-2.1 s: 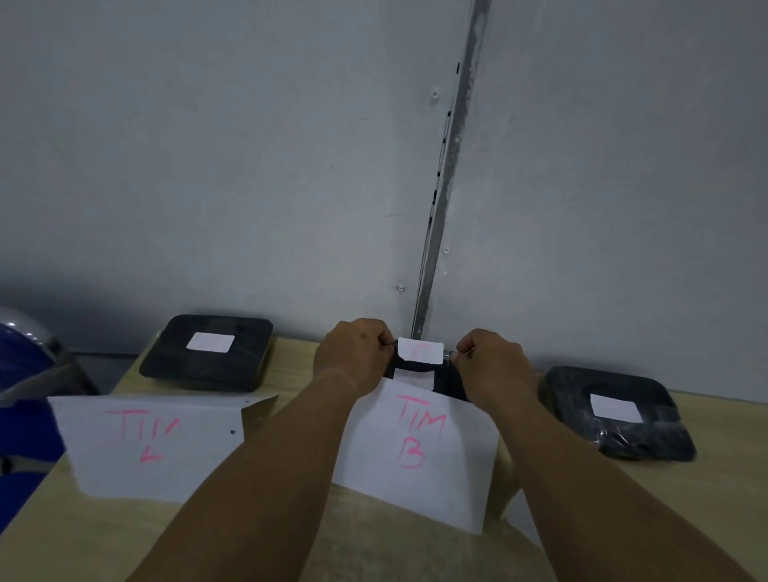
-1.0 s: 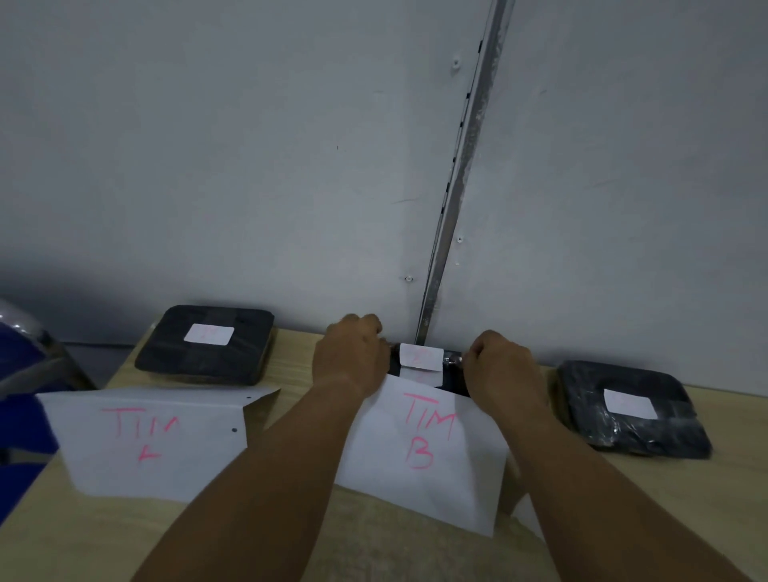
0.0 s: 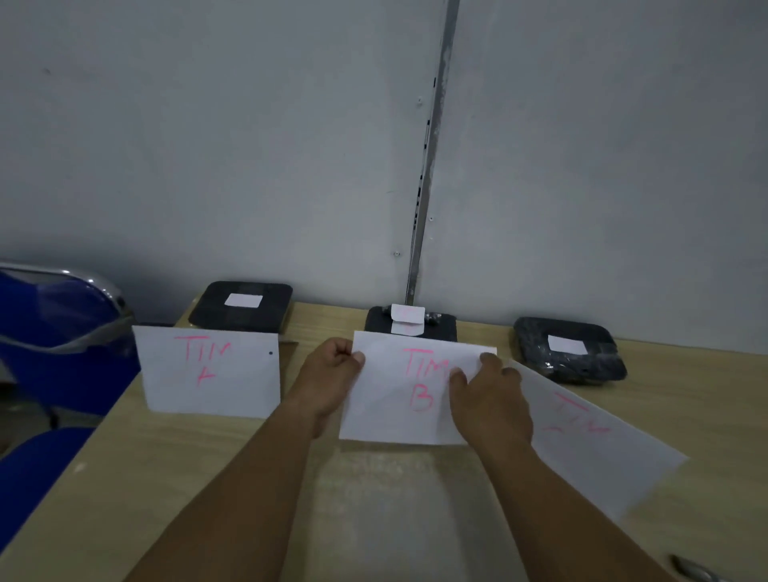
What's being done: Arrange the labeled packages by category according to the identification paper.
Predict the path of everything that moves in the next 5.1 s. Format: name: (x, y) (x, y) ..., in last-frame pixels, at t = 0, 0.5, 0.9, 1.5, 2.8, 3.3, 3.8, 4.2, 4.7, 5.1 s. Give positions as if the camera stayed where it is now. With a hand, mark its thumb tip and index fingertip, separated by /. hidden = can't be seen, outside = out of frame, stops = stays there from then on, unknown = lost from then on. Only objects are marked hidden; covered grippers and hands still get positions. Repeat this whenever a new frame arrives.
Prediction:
folded paper sign marked TIM B: (415, 390) (409, 420) (407, 430) (404, 450) (380, 434) stops
slim black package with white label: hidden hidden hidden hidden outside outside outside (607, 571) (278, 369) (226, 282)
left hand: (360, 354)/(363, 356) (337, 380)/(348, 368) (311, 355)/(314, 375) (348, 402)/(335, 377) outside (637, 568)/(639, 547) (628, 579)/(635, 570) (525, 558)/(528, 541) (233, 369)/(245, 355) (187, 287)/(198, 281)
right hand: (461, 365)/(486, 356) (482, 377)/(479, 412) (474, 413)/(462, 395) (478, 421)/(476, 400) outside outside outside outside/(650, 566) (328, 371)/(332, 361) (271, 288)/(274, 278)

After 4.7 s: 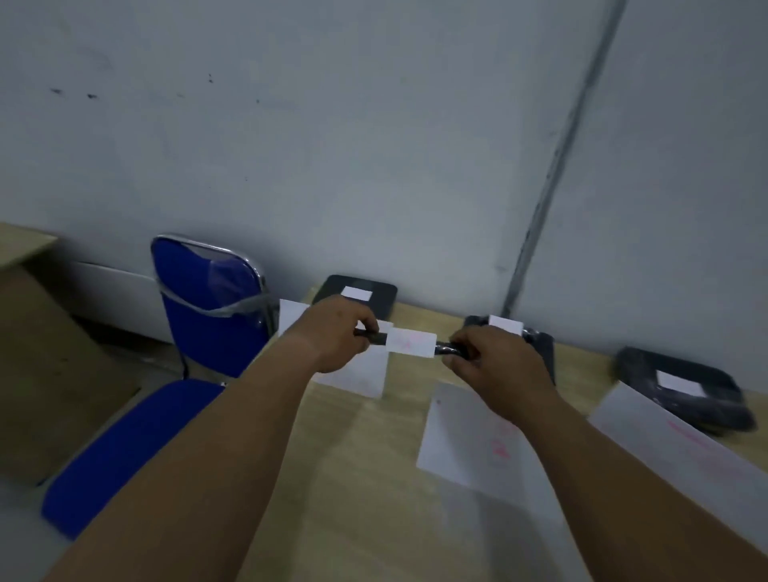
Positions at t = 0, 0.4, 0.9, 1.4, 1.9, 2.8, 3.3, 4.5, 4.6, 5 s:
slim black package with white label: (410, 343) (360, 278) (355, 297) stops
slim black package with white label: outside outside outside outside outside outside outside outside outside (575, 334)
left hand: (369, 339)/(377, 330) (321, 273)/(329, 269) (323, 291)/(328, 288) (452, 282)/(448, 295) outside outside outside outside outside (544, 332)/(540, 329)
right hand: (447, 354)/(449, 347) (388, 282)/(390, 275) (384, 301)/(382, 295) (497, 297)/(497, 324) outside outside outside outside outside (616, 351)/(603, 342)

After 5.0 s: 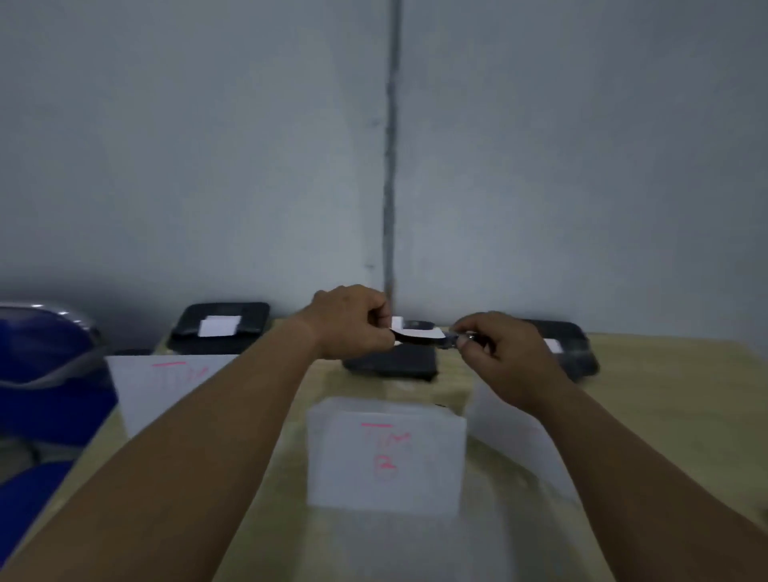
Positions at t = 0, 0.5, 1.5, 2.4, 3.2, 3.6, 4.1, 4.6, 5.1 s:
slim black package with white label: (420, 335) (231, 309) stops
left hand: (390, 340)/(388, 336) (198, 303)/(205, 296) (199, 303)/(197, 302) (214, 267)/(214, 273) outside outside outside outside (713, 489)/(709, 484)
right hand: (462, 342)/(451, 334) (260, 305)/(263, 297) (265, 307)/(258, 304) (257, 290)/(264, 300) outside outside outside outside outside

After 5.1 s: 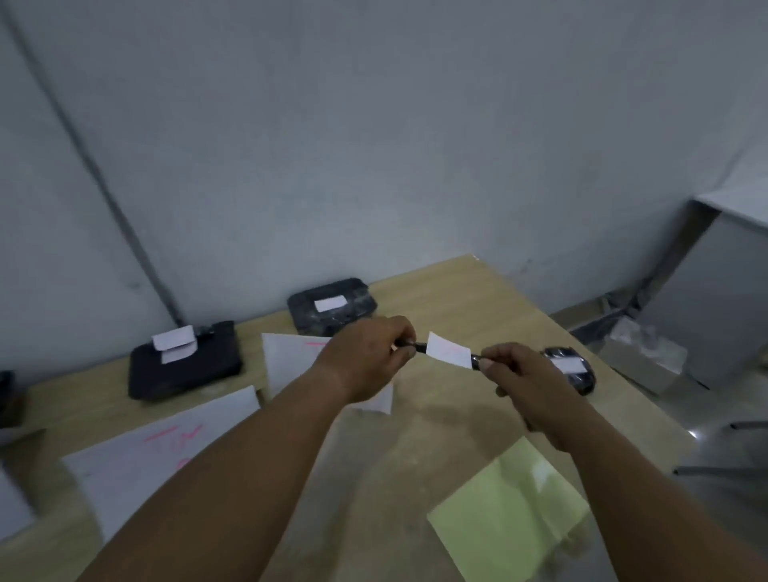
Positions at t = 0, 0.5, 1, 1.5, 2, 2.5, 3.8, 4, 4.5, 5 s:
slim black package with white label: (449, 352) (339, 275) (327, 285) stops
round black package with white label: (570, 368) (570, 368) (570, 368) (570, 368) (570, 368) (570, 368) (483, 288) (409, 275) (329, 283) (312, 306)
left hand: (412, 346)/(412, 344) (299, 280)/(300, 276) (295, 290)/(295, 290) (296, 300)/(296, 296) (407, 243)/(401, 250) (515, 320)/(509, 325) (462, 270)/(455, 283) (385, 256)/(376, 274) (298, 277)/(302, 286) (291, 304)/(284, 311)
right hand: (484, 361)/(482, 362) (379, 269)/(369, 259) (361, 274)/(355, 270) (365, 278)/(354, 276) (425, 269)/(429, 295) (568, 350)/(564, 373) (507, 277)/(508, 293) (432, 259)/(436, 276) (352, 270)/(356, 283) (339, 303)/(336, 313)

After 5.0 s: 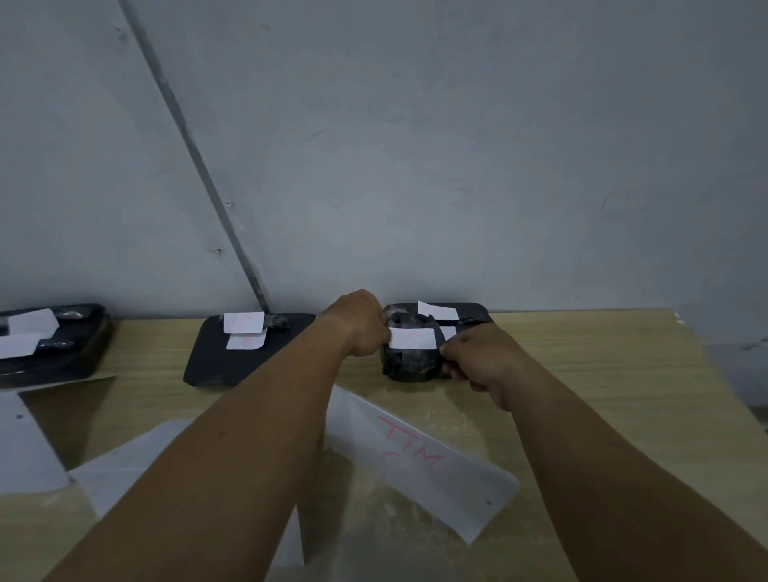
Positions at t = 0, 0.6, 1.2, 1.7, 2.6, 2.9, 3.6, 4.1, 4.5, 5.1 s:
flat rectangular black package with white label: hidden hidden hidden outside outside outside (299, 360) (236, 310) (248, 346) (249, 352)
left hand: (385, 334)/(376, 337) (385, 322)/(374, 327) (731, 481)/(712, 478) (725, 544)/(710, 510) (702, 524)/(668, 490) (724, 434)/(728, 450) (214, 353)/(217, 363) (167, 307)/(168, 320) (190, 340)/(177, 356) (196, 349)/(182, 361)
right hand: (450, 353)/(442, 364) (456, 345)/(457, 362) (753, 528)/(737, 565) outside outside outside (367, 340)/(363, 331) (292, 303)/(280, 310) (299, 337)/(300, 340) (312, 346)/(310, 354)

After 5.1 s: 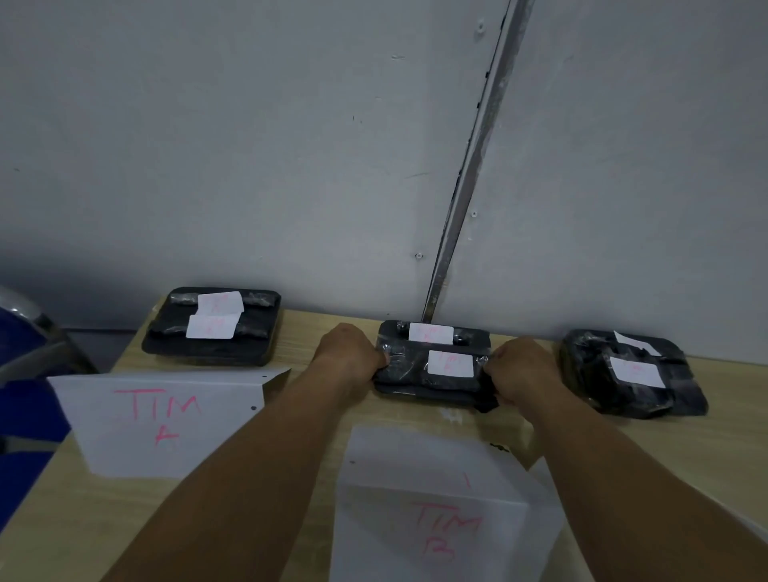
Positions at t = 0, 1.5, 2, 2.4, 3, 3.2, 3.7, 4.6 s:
folded paper sign marked TIM B: (438, 520) (438, 520) (438, 520) (438, 520) (438, 520) (438, 520) (438, 520) (441, 485)
folded paper sign marked TIM C: (550, 494) (638, 484) (673, 498) (676, 501) (714, 524) (688, 520) (729, 519) (729, 519)
left hand: (386, 355)/(364, 364) (608, 436)/(602, 380) (644, 455)/(644, 452) (638, 480)/(651, 472) (676, 476)/(674, 468) (652, 483)/(647, 468) (482, 456)/(460, 459) (358, 415)/(338, 407)
right hand: (499, 368)/(499, 376) outside outside outside outside outside (721, 516)/(710, 530) (535, 456)/(541, 412)

